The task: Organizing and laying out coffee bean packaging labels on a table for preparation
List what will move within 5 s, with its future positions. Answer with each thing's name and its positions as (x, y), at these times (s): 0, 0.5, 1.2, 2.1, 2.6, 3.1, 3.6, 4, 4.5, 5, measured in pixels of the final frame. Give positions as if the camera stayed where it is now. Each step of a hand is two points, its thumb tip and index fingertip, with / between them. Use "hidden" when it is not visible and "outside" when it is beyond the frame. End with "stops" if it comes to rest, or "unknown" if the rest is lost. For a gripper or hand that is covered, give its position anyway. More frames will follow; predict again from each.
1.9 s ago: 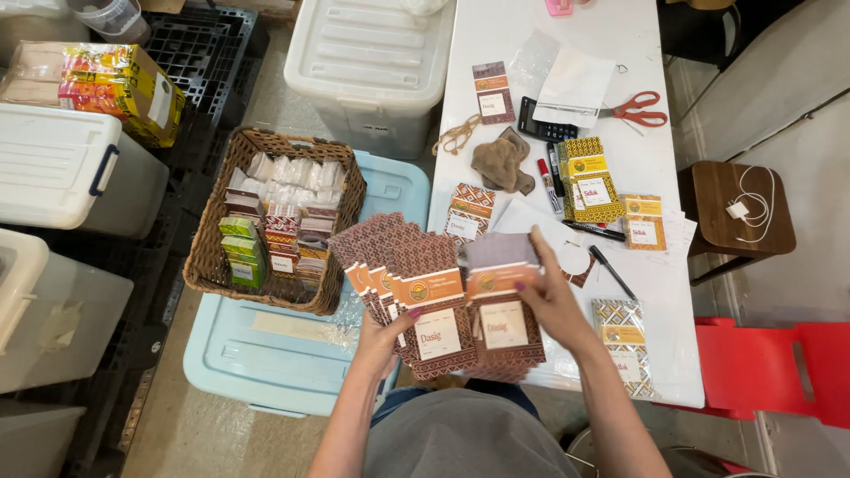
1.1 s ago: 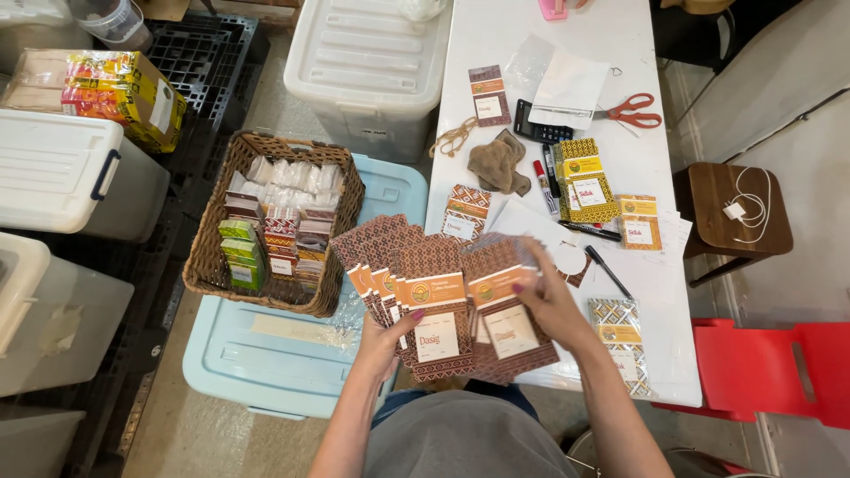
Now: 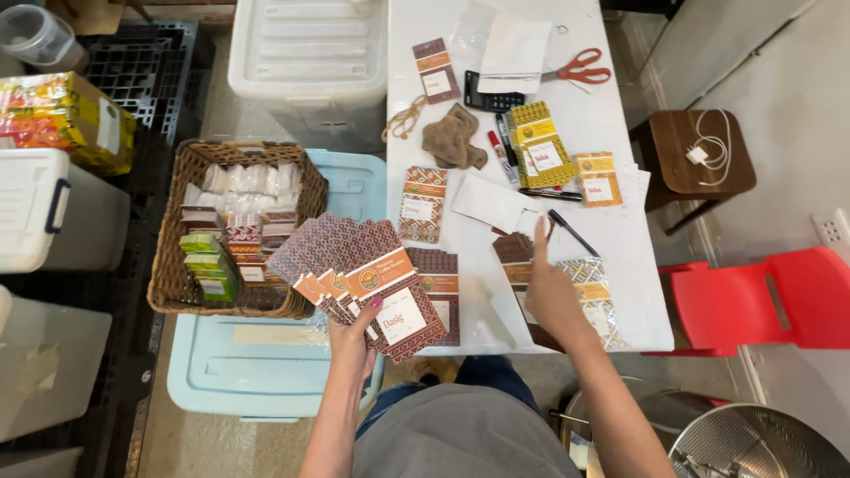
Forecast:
fanned bunch of brown coffee labels: (359, 284) (389, 282) (471, 272) (349, 297) (336, 301) (328, 309) (324, 315) (349, 300) (358, 279) (361, 274)
small stack of brown coffee labels: (526, 285) (523, 267) (531, 277) (456, 294) (449, 285) (442, 277) stops
left hand: (382, 298)/(362, 278) (413, 298)/(394, 281) (475, 301)/(472, 282) (367, 316)/(357, 306) (357, 317)/(342, 307) (354, 320)/(344, 314) (348, 322)/(338, 321) (357, 308)/(354, 302) (363, 286)/(369, 282) (366, 281)/(371, 277)
right hand: (538, 296)/(544, 221) (516, 280)/(517, 263) (522, 278)/(513, 287) (471, 292)/(474, 269) (463, 286)/(484, 259) (457, 154)/(469, 156) (462, 162)/(457, 159) (457, 267)/(446, 260) (414, 266)/(435, 247) (407, 298)/(409, 247)

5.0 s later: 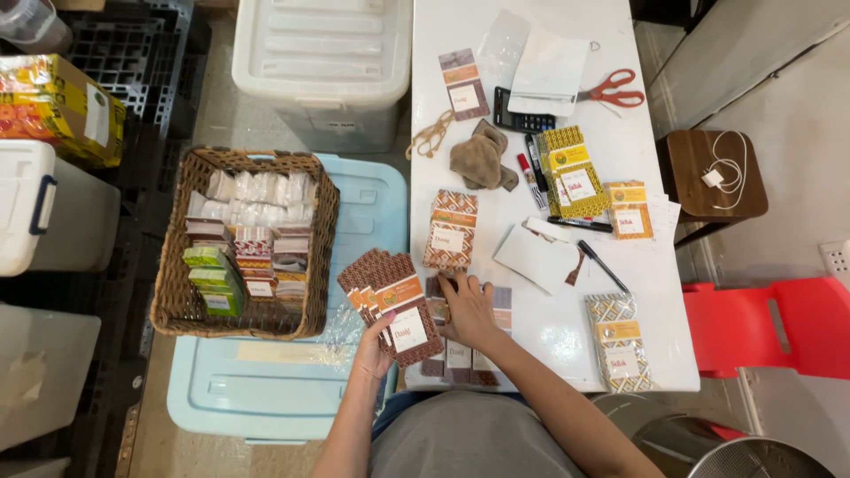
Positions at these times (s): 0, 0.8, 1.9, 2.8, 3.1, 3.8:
fanned bunch of brown coffee labels: (389, 303) (388, 303) (400, 316) (407, 324) (426, 314) (440, 336)
left hand: (395, 311)/(399, 305) (394, 314)/(396, 306) (406, 329)/(408, 320) (422, 343)/(411, 324) (443, 340)/(439, 319) (451, 375)/(447, 339)
right hand: (438, 331)/(441, 277) (441, 322)/(443, 284) (471, 300)/(471, 290) (477, 287)/(480, 291) (458, 327)/(456, 315) (461, 356)/(457, 337)

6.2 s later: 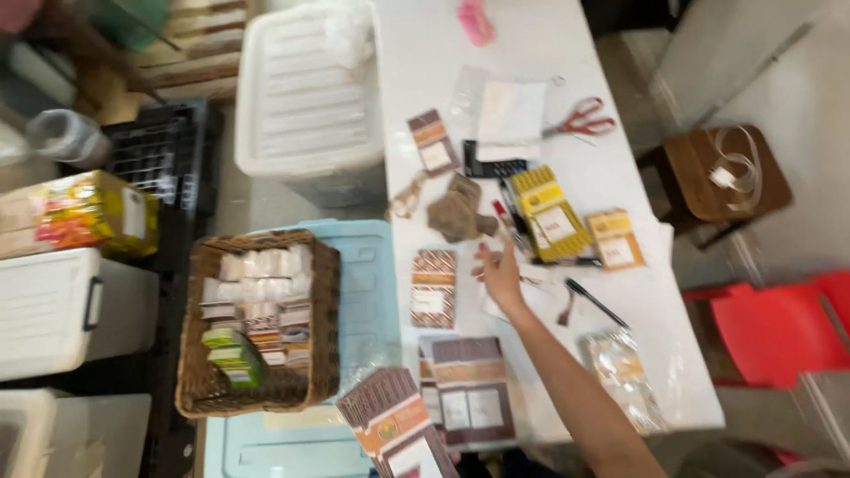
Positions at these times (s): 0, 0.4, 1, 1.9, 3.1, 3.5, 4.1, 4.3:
fanned bunch of brown coffee labels: hidden (453, 396) (496, 429) (433, 432) (425, 420) (450, 422) (489, 440) (468, 439)
right hand: (480, 245)/(487, 243) (512, 382)/(499, 400) (538, 436)/(540, 425) (465, 444)/(483, 454) (474, 439)/(464, 435) (488, 440)/(501, 447) (528, 453)/(535, 467) (555, 441)/(546, 433)

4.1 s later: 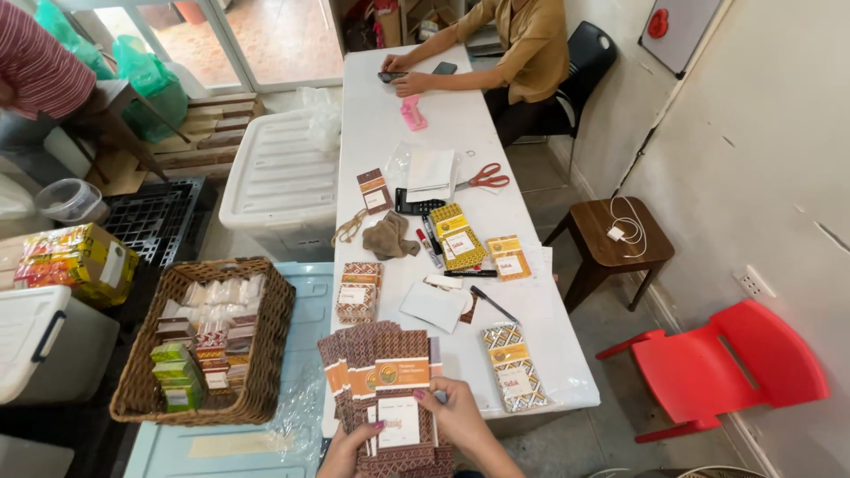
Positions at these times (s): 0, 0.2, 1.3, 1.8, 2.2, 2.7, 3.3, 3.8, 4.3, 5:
fanned bunch of brown coffee labels: (381, 385) (362, 379) (343, 372) (308, 372) (299, 370) (322, 375) (322, 374) (311, 363) (325, 372) (312, 378)
small stack of brown coffee labels: hidden (428, 387) (413, 394) (399, 367) (398, 364) (403, 379) (398, 381) (400, 371) (396, 387) (372, 364)
left hand: (379, 420)/(371, 401) (376, 423)/(371, 397) (351, 404)/(341, 379) (315, 410)/(305, 391) (302, 413)/(299, 393) (326, 412)/(322, 390) (334, 406)/(313, 394) (328, 397)/(315, 380) (339, 408)/(324, 390) (319, 398)/(304, 399)
right hand: (413, 394)/(417, 404) (433, 378)/(428, 376) (380, 372)/(383, 373) (387, 356)/(382, 351) (388, 355)/(403, 317) (384, 362)/(393, 339) (381, 366)/(376, 363) (399, 362)/(403, 346) (386, 378)/(393, 354) (353, 342)/(367, 331)

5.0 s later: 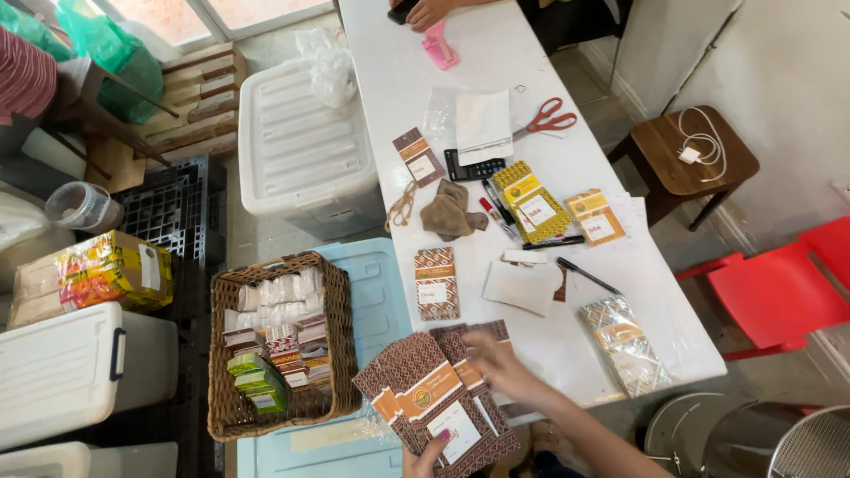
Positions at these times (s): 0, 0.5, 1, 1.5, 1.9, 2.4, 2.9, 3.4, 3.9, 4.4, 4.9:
fanned bunch of brown coffee labels: (428, 398) (425, 393) (423, 387) (420, 381) (430, 391) (444, 399) (439, 399) (437, 408) (457, 407) (434, 410) (457, 403)
small stack of brown coffee labels: (478, 365) (498, 364) (498, 364) hidden hidden hidden hidden hidden hidden hidden hidden
small stack of brown coffee labels: hidden hidden hidden hidden (501, 375) (522, 400) (542, 380) (525, 392) (530, 425) (536, 396) (531, 425)
right hand: (466, 356)/(468, 333) (461, 222)/(464, 225) (472, 314)/(474, 324) (475, 360)/(473, 360) (507, 353)/(505, 337) (494, 374)/(498, 383) (539, 357)/(521, 348) (532, 366)/(543, 311) (499, 398)/(504, 405) (543, 365)/(536, 323) (499, 398)/(519, 410)

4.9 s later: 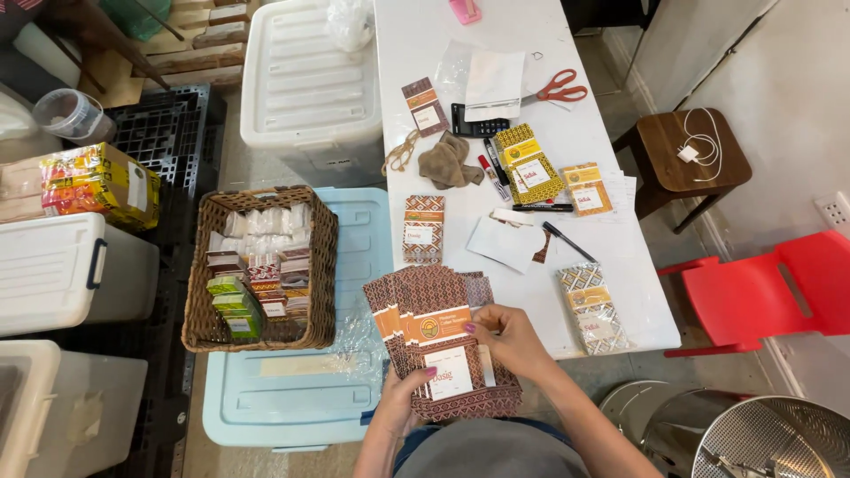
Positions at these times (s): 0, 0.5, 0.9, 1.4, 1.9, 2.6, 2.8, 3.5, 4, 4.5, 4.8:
fanned bunch of brown coffee labels: (425, 331) (406, 332) (415, 331) (420, 334) (415, 334) (425, 334) (407, 331) (414, 328) (390, 332) (399, 341) (407, 336)
small stack of brown coffee labels: (491, 352) (508, 333) (487, 360) (486, 353) (486, 347) (483, 351) (470, 350) (492, 351) (545, 323) (532, 310) (545, 301)
left hand: (439, 370)/(394, 357) (423, 371)/(395, 346) (435, 373)/(409, 348) (437, 376)/(419, 346) (433, 374)/(414, 342) (442, 374)/(423, 347) (428, 374)/(413, 358) (445, 374)/(418, 346) (417, 371)/(393, 351) (426, 374)/(403, 354) (434, 370)/(413, 350)
right hand: (466, 325)/(482, 338) (517, 309)/(515, 266) (467, 329)/(469, 338) (458, 339)/(464, 334) (477, 328)/(466, 322) (453, 338)/(455, 335) (468, 329)/(457, 327) (465, 331)/(466, 330) (548, 312)/(535, 270) (530, 313)/(544, 264) (545, 304)/(549, 295)

